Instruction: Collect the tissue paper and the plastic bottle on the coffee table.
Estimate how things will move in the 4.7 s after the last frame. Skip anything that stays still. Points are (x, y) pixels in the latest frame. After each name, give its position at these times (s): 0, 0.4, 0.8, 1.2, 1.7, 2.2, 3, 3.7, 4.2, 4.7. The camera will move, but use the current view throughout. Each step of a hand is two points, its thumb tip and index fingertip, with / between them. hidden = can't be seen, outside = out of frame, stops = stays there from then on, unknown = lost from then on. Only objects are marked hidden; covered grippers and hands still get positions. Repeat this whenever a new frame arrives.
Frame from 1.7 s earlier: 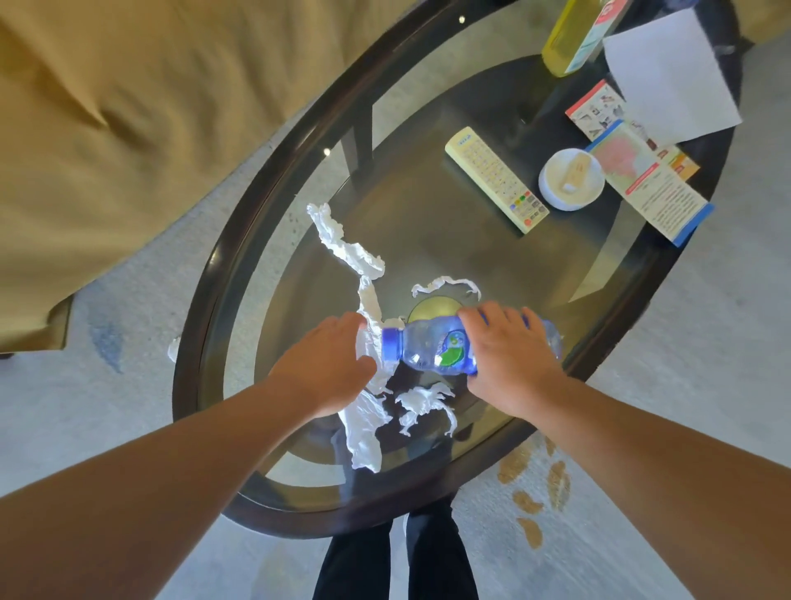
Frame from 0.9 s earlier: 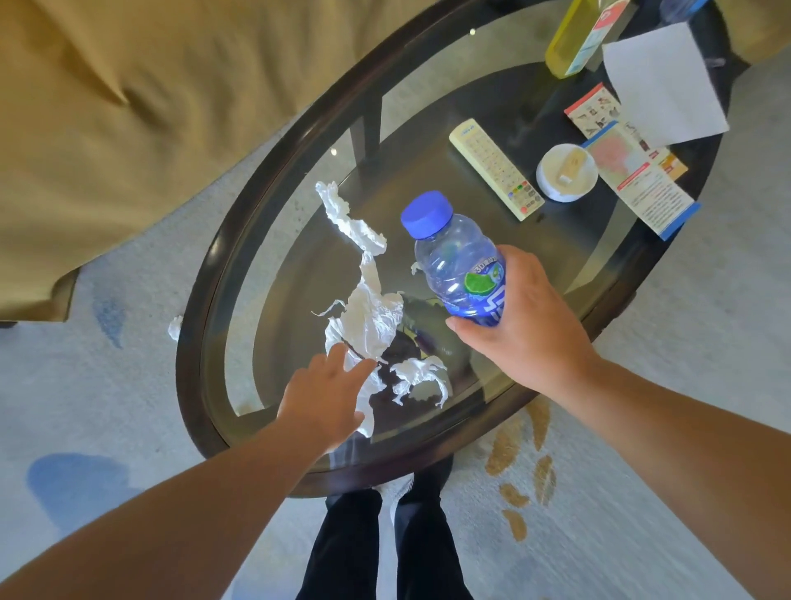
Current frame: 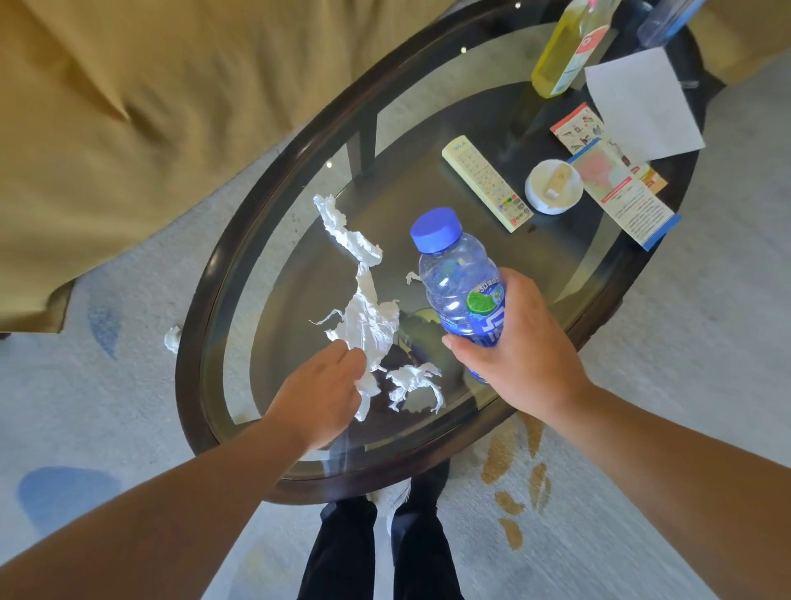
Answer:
clear plastic bottle with blue cap: (467, 294) (505, 294) (544, 302) (546, 301) (535, 270) (519, 274) (511, 252) (546, 242) (529, 241) (496, 227)
small ragged white tissue: (414, 384) (414, 384) (429, 385) (430, 396) hidden hidden hidden hidden hidden hidden
large crumpled white tissue: (366, 322) (366, 322) (366, 322) (366, 322) (366, 322) (378, 319) (385, 313) (446, 273) hidden hidden
thin white tissue strip: (413, 277) (413, 277) (413, 277) (413, 277) (413, 277) (413, 277) (413, 277) (456, 278) (443, 300) (397, 298)
left hand: (344, 383)/(352, 379) (395, 373)/(409, 365) (413, 395)/(436, 367) (417, 384)/(423, 384) (373, 328)/(382, 320) (371, 341)/(389, 307) (376, 332)/(374, 318) (442, 284)/(446, 254) (425, 292)/(424, 280) (380, 284)/(387, 277)
right hand: (444, 336)/(481, 278) (479, 332)/(520, 280) (514, 334)/(556, 291) (518, 333)/(557, 290) (502, 305)/(547, 258) (490, 306)/(530, 265) (480, 285)/(522, 241) (516, 271)/(557, 234) (503, 270)/(539, 235) (466, 261)/(505, 219)

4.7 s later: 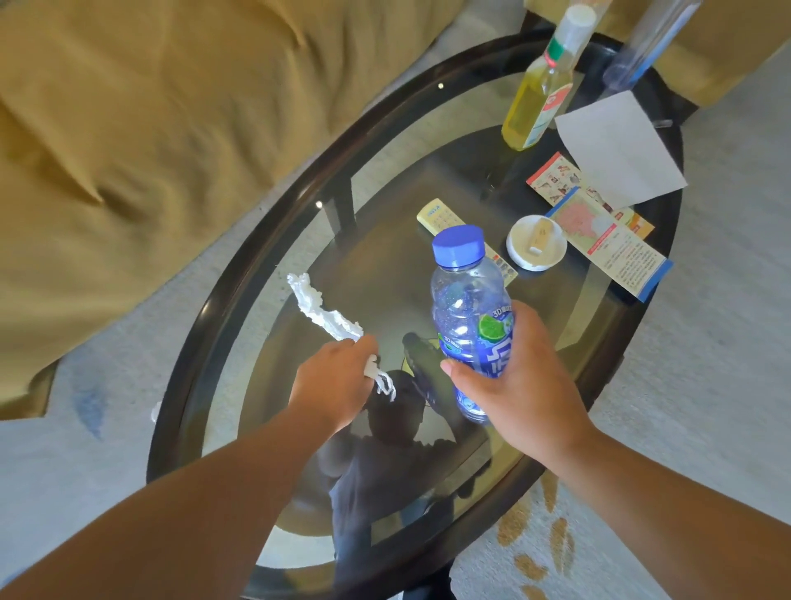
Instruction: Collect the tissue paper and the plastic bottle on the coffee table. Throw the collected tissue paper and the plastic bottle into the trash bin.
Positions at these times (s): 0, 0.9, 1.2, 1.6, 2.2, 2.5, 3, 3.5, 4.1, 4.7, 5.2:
clear plastic bottle with blue cap: (473, 322) (431, 310) (418, 303) (406, 304) (435, 236) (602, 114) hidden hidden hidden hidden hidden
long twisted white tissue: (323, 312) (326, 312) (327, 314) (342, 338) (326, 319) (318, 269) hidden hidden hidden hidden hidden
left hand: (360, 370)/(367, 363) (322, 335)/(329, 306) (321, 333)/(325, 310) (321, 339)/(323, 323) (294, 308)/(305, 309) (338, 263)/(292, 265) unknown
right hand: (444, 365)/(484, 309) (404, 353)/(442, 300) (393, 342)/(427, 296) (382, 344)/(417, 298) (385, 319)/(448, 221) (477, 292)/(611, 79) unknown

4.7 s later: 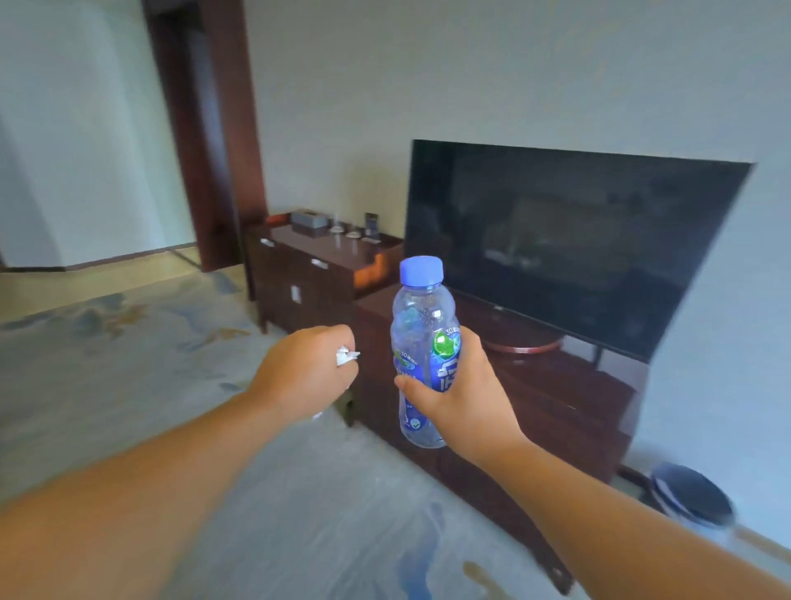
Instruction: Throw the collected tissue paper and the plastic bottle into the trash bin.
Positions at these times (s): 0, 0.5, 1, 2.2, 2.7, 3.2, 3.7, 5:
clear plastic bottle with blue cap: (426, 351) (644, 375) (781, 405) outside outside outside (758, 450) (677, 491)
long twisted white tissue: (346, 356) (560, 345) (699, 352) outside outside outside (733, 427) hidden
left hand: (345, 359)/(344, 359) (559, 345)/(559, 348) (702, 353)/(699, 356) outside outside (782, 370)/(790, 366) (724, 423)/(723, 417) (697, 454)/(690, 444)
right hand: (396, 382)/(433, 334) (617, 375)/(664, 354) (740, 383)/outside outside outside outside (774, 415)/(785, 408) (733, 464)/(745, 453)

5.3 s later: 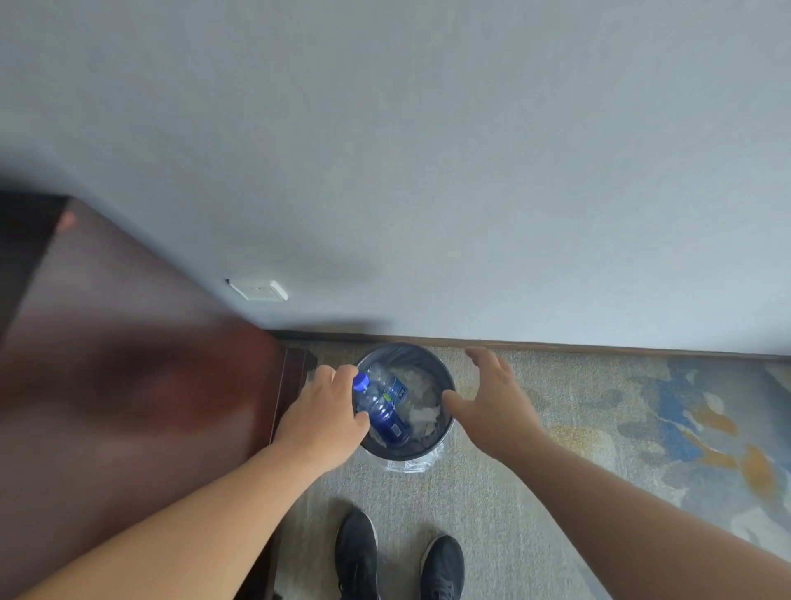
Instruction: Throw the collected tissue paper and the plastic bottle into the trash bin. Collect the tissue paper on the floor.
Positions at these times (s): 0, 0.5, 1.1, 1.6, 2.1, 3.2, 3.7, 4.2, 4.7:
left hand: (363, 402)/(357, 366) (318, 384)/(302, 287) unknown
right hand: (445, 390)/(464, 346) (494, 354)/(494, 255) unknown

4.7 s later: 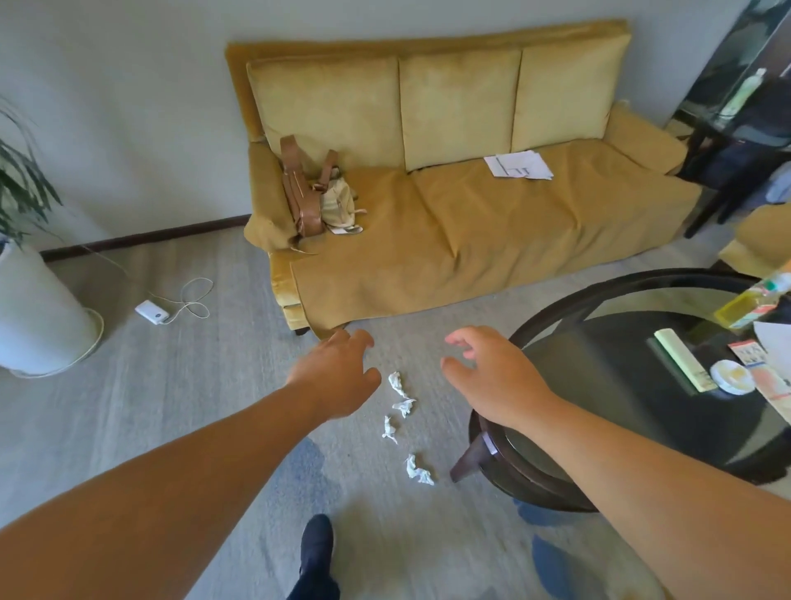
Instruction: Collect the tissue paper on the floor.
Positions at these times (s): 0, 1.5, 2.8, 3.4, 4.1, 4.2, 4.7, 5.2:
small white tissue scrap: (404, 407) (404, 407) (413, 408) (411, 416) (405, 426) (405, 427) (407, 418) (397, 400)
curved white tissue wad: (419, 471) (419, 471) (419, 471) (419, 471) (419, 471) (412, 463) (408, 448) hidden
left hand: (376, 360)/(371, 332) (385, 350)/(390, 343) (407, 402)/(412, 400) (402, 410)/(408, 409) (398, 422)/(405, 419) (398, 422)/(406, 420) (400, 414)/(406, 412) (389, 398)/(393, 396)
right hand: (442, 354)/(443, 334) (415, 359)/(421, 357) (415, 404)/(420, 400) (419, 412)/(425, 409) (410, 452)/(418, 447) (408, 455)/(418, 450) (413, 447)/(412, 443) (381, 425)/(385, 414)

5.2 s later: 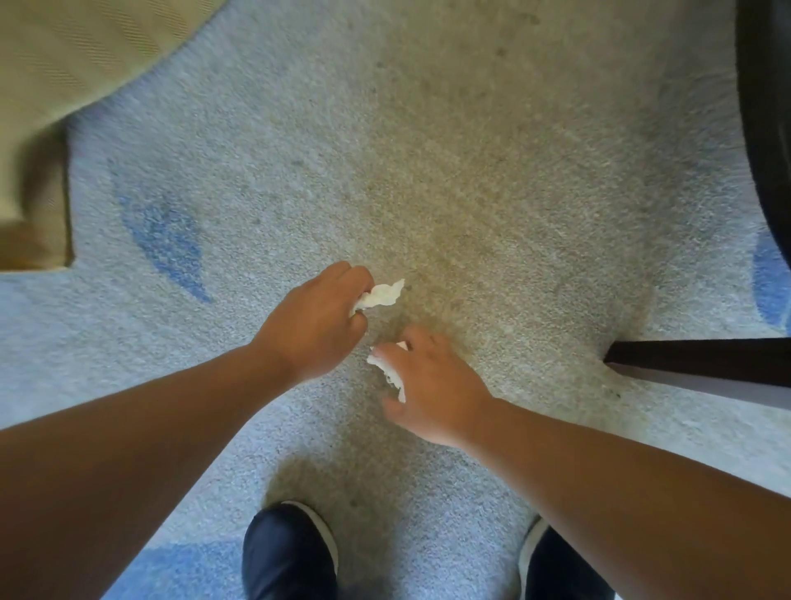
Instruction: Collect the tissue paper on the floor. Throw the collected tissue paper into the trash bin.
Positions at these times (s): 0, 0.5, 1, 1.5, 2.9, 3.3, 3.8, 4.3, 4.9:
small white tissue scrap: (381, 296) (364, 296) (365, 219) hidden hidden hidden hidden hidden hidden
white tissue scrap with thin tail: (389, 371) (396, 363) (414, 232) hidden hidden hidden hidden hidden hidden
left hand: (357, 308)/(366, 300) (343, 308)/(352, 301) (335, 225)/(320, 255) unknown
right hand: (384, 390)/(373, 349) (413, 363)/(401, 359) (389, 207)/(409, 284) unknown

